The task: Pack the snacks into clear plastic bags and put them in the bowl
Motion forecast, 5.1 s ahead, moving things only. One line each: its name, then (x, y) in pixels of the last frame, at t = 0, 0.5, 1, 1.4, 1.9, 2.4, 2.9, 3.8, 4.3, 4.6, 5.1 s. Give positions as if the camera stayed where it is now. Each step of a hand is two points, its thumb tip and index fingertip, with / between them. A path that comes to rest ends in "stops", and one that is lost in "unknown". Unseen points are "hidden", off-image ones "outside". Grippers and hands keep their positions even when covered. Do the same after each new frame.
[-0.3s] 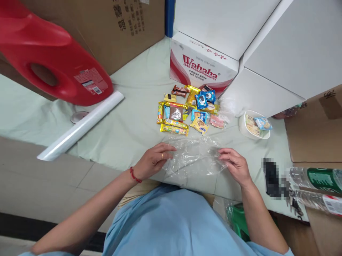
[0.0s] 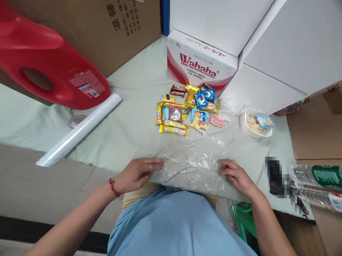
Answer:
clear plastic bag: (192, 164) (201, 163) (201, 166) (200, 163) (193, 169) (193, 169) (193, 169) (193, 169) (193, 169) (193, 162) (194, 158)
pair of yellow snack bars: (174, 128) (174, 128) (174, 128) (174, 128) (169, 127) (170, 118) (198, 151) (198, 156) (192, 156) (198, 155) (198, 155)
left hand: (150, 173)/(164, 170) (188, 159)/(192, 154) (188, 162)/(192, 148) (183, 160)/(183, 143) (183, 162)/(182, 146) (182, 164)/(181, 148) (182, 159)/(182, 143) (181, 162)/(180, 142) (179, 160)/(179, 142) (163, 163)/(179, 157) (172, 174)/(175, 161)
right hand: (228, 174)/(222, 177) (231, 172)/(221, 175) (222, 166)/(215, 158) (229, 162)/(227, 153) (173, 125)/(176, 123) (174, 125)/(174, 117) (199, 158)/(198, 148) (202, 162)/(198, 150) (194, 164)/(192, 150) (213, 183)/(211, 165) (220, 168)/(213, 168)

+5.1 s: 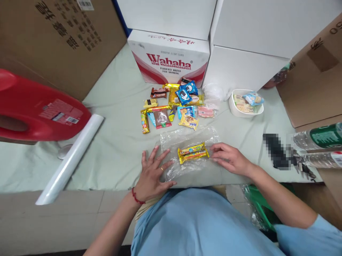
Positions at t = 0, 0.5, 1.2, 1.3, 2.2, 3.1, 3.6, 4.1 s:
clear plastic bag: (191, 155) (190, 144) (190, 147) (191, 147) (188, 149) (197, 150) (195, 150) (182, 146)
pair of yellow snack bars: (193, 153) (193, 153) (190, 151) (191, 151) (187, 149) (195, 150) (194, 150) (181, 146)
left hand: (173, 176)/(173, 164) (161, 150)/(158, 147) (180, 155)/(184, 145) (180, 155)/(184, 146) (155, 147)/(160, 144) (192, 161)/(195, 148) (192, 161)/(195, 147) (176, 170)/(182, 158)
right hand: (216, 159)/(211, 160) (212, 138)/(210, 133) (187, 131)/(187, 132) (187, 132)/(186, 131) (189, 159)/(180, 155) (211, 155)/(208, 151) (206, 146)/(207, 148) (184, 153)/(183, 144)

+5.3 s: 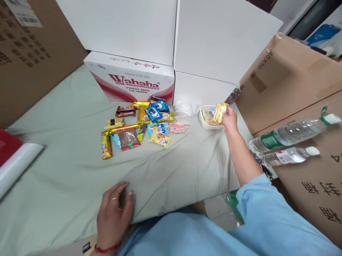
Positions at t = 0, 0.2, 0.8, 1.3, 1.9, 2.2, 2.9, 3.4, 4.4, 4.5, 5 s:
clear plastic bag: (220, 113) (209, 114) (207, 115) stops
pair of yellow snack bars: (220, 113) (209, 114) (207, 115) stops
clear plastic bag: hidden hidden (186, 114) (192, 149) (161, 186) (159, 189) (164, 188) (155, 181) (153, 179) (153, 180) (151, 172)
left hand: (131, 192)/(129, 185) (136, 191)/(137, 186) (135, 192)/(138, 186) (130, 198)/(135, 194) (156, 189)/(155, 192) (158, 184)/(158, 188) unknown
right hand: (222, 112)/(223, 106) (212, 110)/(211, 110) (192, 111)/(193, 109) (187, 141)/(189, 142) (165, 174)/(167, 171) (164, 185)/(163, 177) (171, 169)/(176, 167) (170, 174)/(170, 166) (180, 161)/(186, 158) (181, 161)/(186, 157) (175, 177)/(173, 168)

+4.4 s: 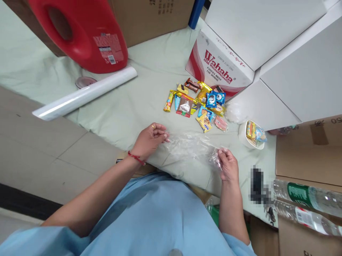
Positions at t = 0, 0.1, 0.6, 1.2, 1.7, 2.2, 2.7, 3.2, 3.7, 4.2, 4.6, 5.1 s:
clear plastic bag: (192, 148) (190, 149) (195, 142) (190, 145) (189, 155) (194, 139) (198, 140) (191, 138) (194, 147) (193, 150) (197, 158) (192, 158)
left hand: (169, 135)/(164, 130) (166, 134)/(161, 127) (169, 143)/(176, 144) (175, 150)/(173, 150) (190, 149)/(185, 153) (171, 134)/(168, 132) (184, 138)/(187, 133) (177, 142)/(181, 144) (148, 148)/(163, 146) (178, 156)/(185, 143) (174, 157)/(190, 143) (177, 153)/(183, 136)
right hand: (219, 150)/(219, 150) (217, 150)/(218, 150) (209, 158)/(212, 151) (198, 153)/(197, 155) (201, 152)/(200, 153) (219, 152)/(219, 153) (221, 154)/(219, 155) (204, 142)/(202, 137) (223, 170)/(217, 169) unknown

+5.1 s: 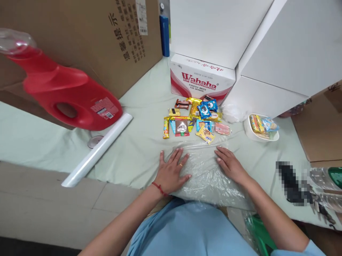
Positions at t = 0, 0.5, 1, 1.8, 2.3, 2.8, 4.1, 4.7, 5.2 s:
yellow snack bar: (180, 118) (178, 117) (180, 115) (204, 149) (199, 159) (207, 164) (214, 166) (228, 158) (197, 168)
yellow snack bar: (166, 128) (166, 128) (166, 128) (197, 148) (202, 169) (208, 170) (215, 173) (227, 165) (199, 174)
left hand: (189, 174)/(189, 155) (192, 178)/(190, 156) (192, 179)/(189, 156) (190, 184)/(189, 155) (186, 185)/(187, 154) stops
right hand: (218, 159)/(214, 152) (186, 119)/(184, 118) (180, 121)/(185, 120) (208, 156)/(207, 152) (206, 172)/(202, 159) (217, 174)/(213, 166) (222, 180)/(216, 166) (234, 170)/(227, 161) (206, 177)/(198, 164)

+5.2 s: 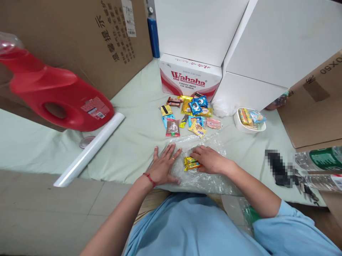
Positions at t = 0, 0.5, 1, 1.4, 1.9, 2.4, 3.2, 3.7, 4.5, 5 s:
clear plastic bag: (200, 168) (197, 163) (198, 158) (197, 155) (197, 155) (197, 154) (203, 156) (200, 157) (182, 155) (193, 148)
yellow snack bar: (190, 161) (197, 156) (197, 156) (197, 156) (197, 156) (197, 156) (195, 152) (196, 152) (182, 151) (194, 145)
yellow snack bar: (192, 166) (197, 162) (197, 162) (197, 162) (197, 162) (197, 162) (193, 157) (198, 159) (181, 157) (193, 150)
left hand: (179, 180)/(181, 149) (164, 181)/(176, 170) (171, 175)/(174, 175) (176, 165)/(177, 164) (172, 156)/(171, 143) (178, 156)/(172, 140) (186, 157)/(191, 152) (195, 167)/(197, 152) (168, 182)/(174, 173) (174, 163)/(175, 160)
right hand: (199, 168)/(191, 157) (224, 199)/(216, 181) (226, 162)/(220, 162) (219, 148)/(214, 149) (216, 145)/(210, 139) (197, 148)/(193, 141) (195, 168)/(186, 160) (214, 160)/(214, 160) (178, 165)/(183, 151) (194, 152)/(195, 146)

